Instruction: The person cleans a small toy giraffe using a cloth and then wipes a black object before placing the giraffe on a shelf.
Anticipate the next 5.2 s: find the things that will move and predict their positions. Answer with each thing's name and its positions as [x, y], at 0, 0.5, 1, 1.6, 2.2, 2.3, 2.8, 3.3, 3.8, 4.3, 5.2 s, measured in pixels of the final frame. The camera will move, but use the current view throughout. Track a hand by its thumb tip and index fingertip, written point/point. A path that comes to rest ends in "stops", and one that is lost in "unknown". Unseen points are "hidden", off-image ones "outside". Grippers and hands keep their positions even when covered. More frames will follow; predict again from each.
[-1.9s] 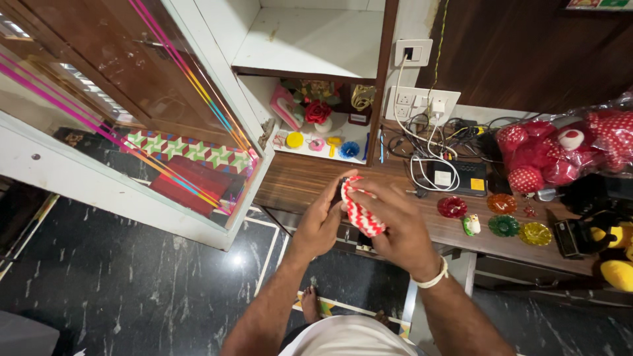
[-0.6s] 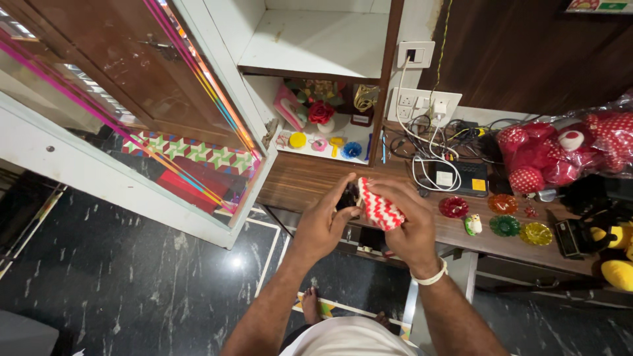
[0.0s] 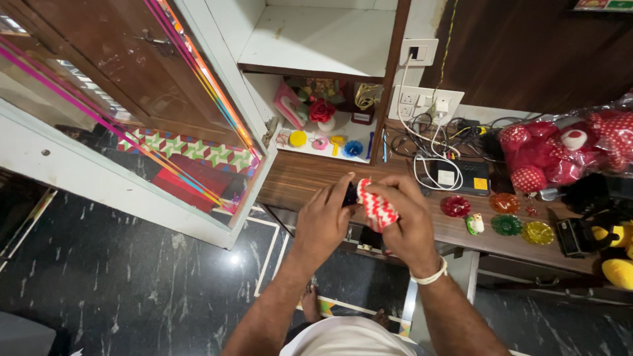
red and white zigzag cloth: [377, 207] [372, 206] [369, 210] [376, 202] [349, 199] [349, 205] [352, 200] [357, 201] [370, 210] [371, 216] [382, 204]
small black figurine: [350, 194] [351, 191] [353, 186] [351, 194] [333, 196] [331, 197] [333, 198] [337, 193] [347, 193] [351, 189] [352, 190]
left hand: [349, 209]/[349, 172] [349, 206]/[345, 171] [349, 202]/[347, 170] [354, 204]/[354, 174] [320, 188]/[342, 182] [319, 188]/[341, 182] [322, 186]/[342, 183] [328, 181]/[347, 178] [340, 184]/[353, 176] [346, 189]/[357, 176] [349, 197]/[353, 173]
right hand: [381, 208]/[369, 186] [382, 209]/[364, 186] [377, 212]/[361, 190] [386, 199]/[366, 179] [361, 211]/[344, 189] [361, 214]/[343, 194] [361, 215]/[343, 196] [363, 214]/[347, 196] [376, 215]/[361, 199] [383, 216]/[369, 199] [375, 202]/[378, 192]

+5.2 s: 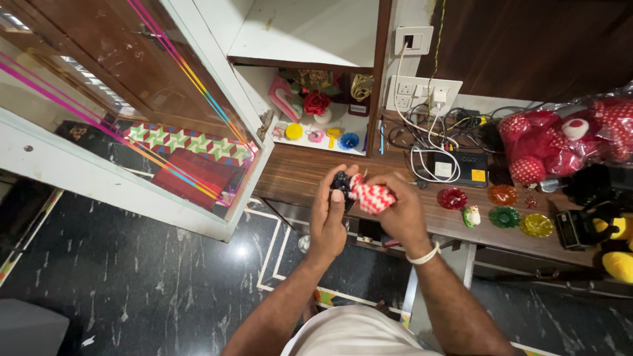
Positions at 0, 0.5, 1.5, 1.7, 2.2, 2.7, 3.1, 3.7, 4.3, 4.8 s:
red and white zigzag cloth: [373, 197] [361, 205] [369, 205] [333, 216] [345, 222] [356, 221] [376, 212] [380, 209] [379, 217] [369, 228]
small black figurine: [341, 184] [335, 189] [323, 188] [322, 187] [320, 189] [344, 188] [342, 188] [344, 186] [355, 188] [331, 191]
left hand: [338, 191]/[343, 166] [323, 184]/[338, 167] [306, 181]/[324, 169] [308, 184]/[324, 174] [303, 185]/[323, 172] [314, 187]/[339, 168] [331, 191]/[351, 168] [332, 192]/[352, 169] [353, 198]/[366, 172] [294, 176]/[336, 166]
right hand: [367, 195]/[369, 184] [370, 208]/[353, 190] [379, 208]/[372, 183] [341, 221]/[333, 201] [354, 224]/[343, 194] [358, 217]/[359, 199] [373, 212]/[379, 190] [377, 210]/[376, 191] [386, 219]/[377, 200] [379, 206]/[376, 197]

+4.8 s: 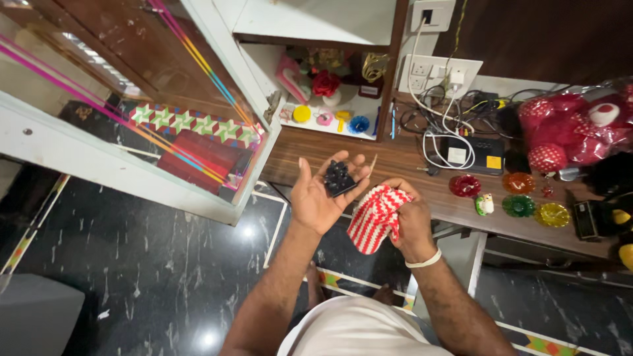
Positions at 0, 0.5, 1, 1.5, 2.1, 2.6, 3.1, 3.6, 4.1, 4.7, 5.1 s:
red and white zigzag cloth: [376, 216] [385, 194] [379, 204] [386, 199] [391, 199] [397, 201] [364, 195] [356, 205] [362, 216] [358, 206] [364, 209]
small black figurine: [338, 178] [329, 186] [334, 187] [334, 198] [339, 200] [353, 206] [354, 212] [345, 217] [349, 220] [351, 217] [348, 214]
left hand: [300, 161]/[344, 151] [293, 154]/[332, 145] [311, 155]/[341, 155] [307, 153]/[356, 150] [315, 155]/[363, 152] [339, 177]/[366, 142] [346, 176]/[364, 144] [327, 173]/[354, 147] [343, 173]/[359, 149] [339, 166]/[353, 148] [333, 168]/[344, 149]
right hand: [387, 194]/[384, 185] [397, 186]/[395, 168] [389, 202]/[385, 176] [393, 190]/[389, 173] [401, 195]/[396, 174] [396, 193]/[389, 175] [365, 199]/[360, 178] [366, 221]/[345, 201] [360, 213]/[351, 195] [370, 217]/[353, 200] [366, 218]/[354, 199]

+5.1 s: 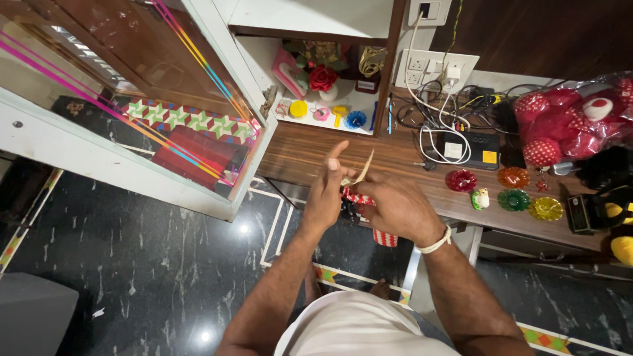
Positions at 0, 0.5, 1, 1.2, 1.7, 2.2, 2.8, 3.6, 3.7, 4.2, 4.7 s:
red and white zigzag cloth: [364, 204] [355, 209] [365, 212] [364, 205] [365, 203] [373, 211] [364, 190] [366, 190] [362, 194] [369, 198] [373, 185]
small black figurine: [348, 209] [342, 206] [341, 200] [341, 196] [344, 192] [343, 186] [332, 163] [343, 178] [340, 177] [340, 176] [350, 170]
left hand: [334, 162]/[344, 143] [325, 160]/[338, 144] [320, 156]/[333, 141] [322, 153]/[338, 138] [331, 149]/[340, 130] [333, 146]/[337, 125] [312, 143]/[339, 143] [321, 150]/[350, 149] [321, 149]/[349, 147] [322, 150]/[349, 148] [331, 146]/[359, 145]
right hand: [367, 212]/[354, 193] [358, 209]/[339, 194] [365, 204]/[350, 189] [366, 199]/[353, 181] [370, 199]/[351, 182] [377, 202]/[354, 191] [371, 184]/[364, 165] [371, 191]/[366, 166] [370, 193]/[363, 167] [373, 197]/[362, 169] [376, 196]/[372, 171]

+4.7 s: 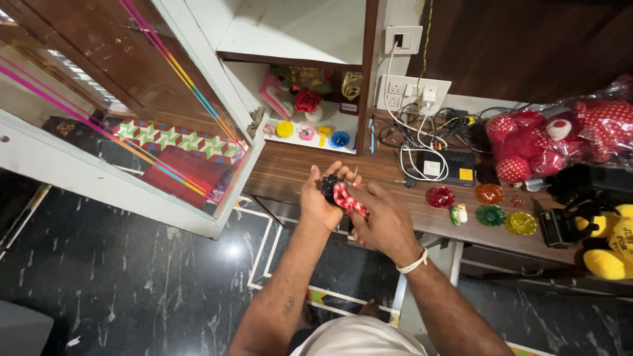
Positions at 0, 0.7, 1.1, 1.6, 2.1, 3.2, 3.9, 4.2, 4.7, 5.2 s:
red and white zigzag cloth: [349, 202] [375, 205] [391, 225] [397, 230] [376, 209] [391, 208] [391, 220] [393, 231] [394, 225] [387, 217]
small black figurine: [330, 189] [355, 186] [371, 188] [363, 189] [355, 184] [365, 187] [387, 184] [397, 186] [385, 187] [370, 189]
left hand: [312, 166]/[338, 165] [334, 165]/[360, 166] [350, 164]/[376, 168] [340, 165]/[365, 167] [334, 169]/[358, 165] [343, 168]/[363, 164] [359, 177]/[371, 156] [389, 197]/[379, 161] [381, 204]/[378, 175] [357, 197]/[363, 175]
right hand: [352, 212]/[347, 188] [376, 216]/[371, 193] [391, 219]/[386, 201] [398, 223]/[393, 209] [371, 203]/[378, 185] [385, 207]/[386, 192] [383, 201]/[388, 196] [405, 195]/[398, 185] [390, 200]/[388, 195] [392, 193]/[393, 181]

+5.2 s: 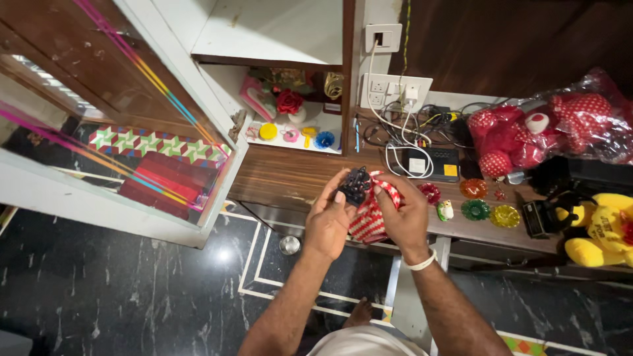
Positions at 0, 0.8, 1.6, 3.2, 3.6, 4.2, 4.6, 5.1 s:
red and white zigzag cloth: [373, 214] [344, 208] [326, 217] outside outside outside stops
small black figurine: [355, 186] [334, 170] [319, 164] outside outside outside outside outside
left hand: [342, 195]/[348, 172] [321, 181]/[329, 169] [306, 175]/[310, 161] outside outside outside outside outside
right hand: [376, 189]/[378, 178] [350, 227]/[343, 200] [346, 195]/[342, 181] outside outside outside outside outside

